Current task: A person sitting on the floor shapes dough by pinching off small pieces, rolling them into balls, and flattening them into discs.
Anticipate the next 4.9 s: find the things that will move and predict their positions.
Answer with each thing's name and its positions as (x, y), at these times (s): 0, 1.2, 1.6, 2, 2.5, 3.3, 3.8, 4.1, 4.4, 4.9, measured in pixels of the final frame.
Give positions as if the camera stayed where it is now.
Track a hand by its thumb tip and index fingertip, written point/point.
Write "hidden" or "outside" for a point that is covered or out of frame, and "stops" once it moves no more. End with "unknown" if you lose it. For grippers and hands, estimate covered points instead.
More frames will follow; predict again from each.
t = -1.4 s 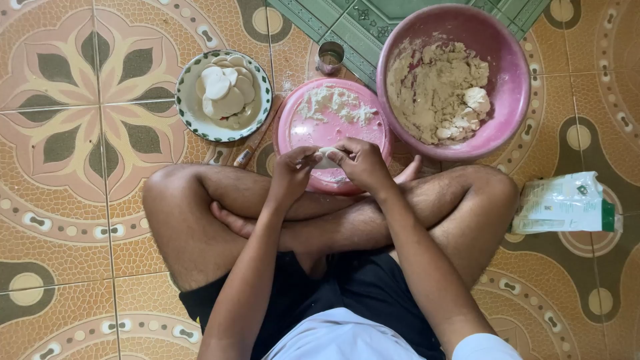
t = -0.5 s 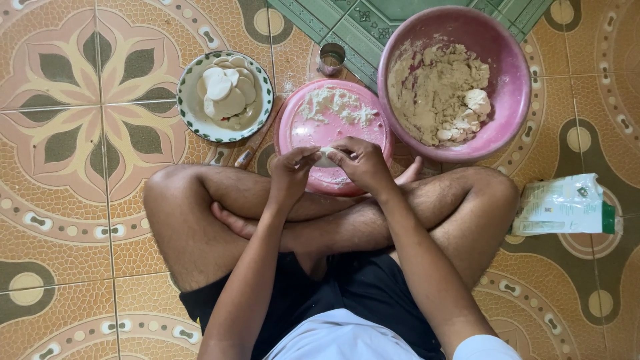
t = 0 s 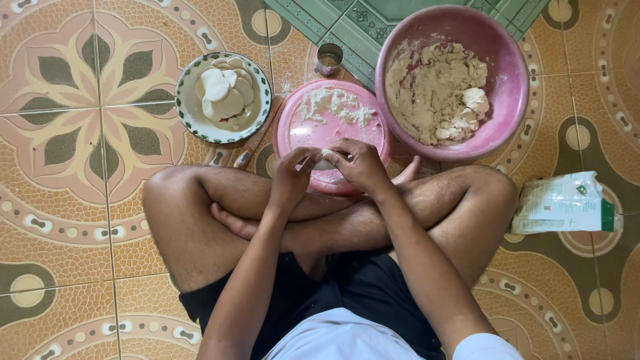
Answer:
left hand: (322, 156)/(322, 150) (319, 154)/(319, 149) (324, 159)/(321, 160) (323, 164)/(321, 158) (324, 165)/(323, 160) (324, 160)/(319, 155) (327, 166)/(323, 158) stops

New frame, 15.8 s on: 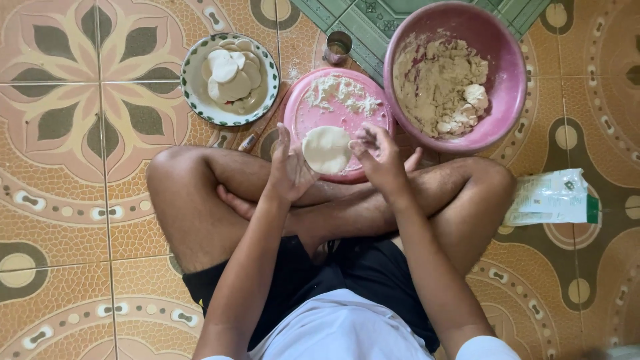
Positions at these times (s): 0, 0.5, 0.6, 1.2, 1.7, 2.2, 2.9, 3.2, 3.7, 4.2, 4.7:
small white dough disc: (326, 150) (328, 147) (325, 139) (317, 153) (316, 160) (308, 146) (308, 145) (309, 143) (334, 142) (341, 148) (331, 139)
left hand: (277, 126)/(326, 127) (288, 126)/(323, 134) (286, 125)/(324, 133) (277, 119)/(328, 123) (294, 126)/(323, 136) (280, 124)/(279, 118) (278, 126)/(307, 122) (274, 118)/(313, 115) (291, 113)/(340, 113) (294, 117)/(348, 121) (280, 110)/(338, 106)
right hand: (351, 150)/(364, 126) (336, 150)/(339, 143) (331, 151)/(332, 145) (361, 129)/(360, 130) (350, 131)/(353, 122) (312, 103)/(338, 77) (322, 102)/(329, 93) (327, 98)/(333, 98) (345, 136)/(350, 138) (345, 131)/(352, 133) (369, 117)/(370, 121)

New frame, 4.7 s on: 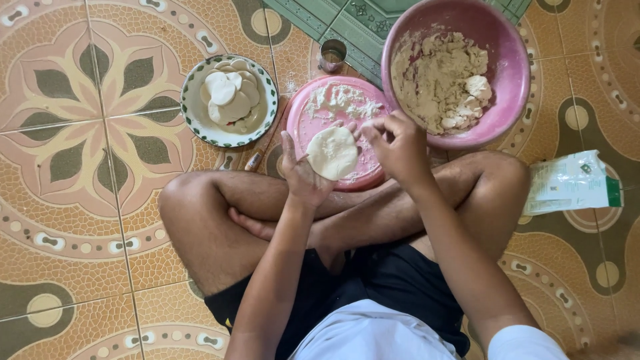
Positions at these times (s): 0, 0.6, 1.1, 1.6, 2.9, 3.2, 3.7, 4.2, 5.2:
small white dough disc: (332, 153) (314, 155) (316, 156) (314, 156) (328, 151) (332, 153) (322, 153) (335, 162) (333, 151)
left hand: (279, 130)/(336, 119) (259, 133)/(314, 119) (252, 133)/(308, 121) (260, 137)/(318, 123) (278, 141)/(315, 136) (285, 143)/(333, 137) (269, 129)/(321, 118) (298, 139)/(333, 130) (297, 135)/(330, 136)
right hand: (368, 128)/(369, 131) (339, 108)/(343, 108) (337, 150)/(342, 149) (315, 168)/(321, 168) (306, 194)/(307, 151) (312, 183)/(319, 137) (320, 200)/(321, 160) (338, 148)/(346, 153) (322, 183)/(328, 165)

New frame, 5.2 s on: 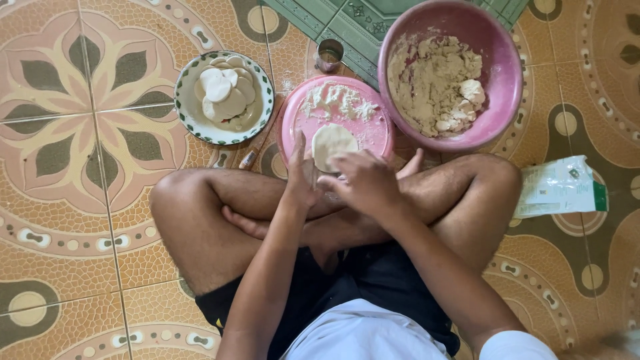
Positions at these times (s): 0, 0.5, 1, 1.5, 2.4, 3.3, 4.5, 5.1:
small white dough disc: (334, 148) (311, 142) (311, 141) (312, 138) (327, 145) (320, 142) (319, 142) (339, 147)
left hand: (298, 131)/(331, 133) (279, 134)/(298, 128) (275, 134)/(301, 127) (271, 132)/(301, 123) (281, 133)/(321, 126) (267, 134)/(303, 112) (270, 135)/(316, 119) (289, 133)/(337, 126)
right hand: (323, 180)/(330, 161) (338, 124)/(347, 103) (324, 113)/(334, 101) (335, 104)/(344, 109) (325, 119)/(334, 126) (321, 194)/(323, 157) (324, 193)/(326, 156) (338, 194)/(344, 157)

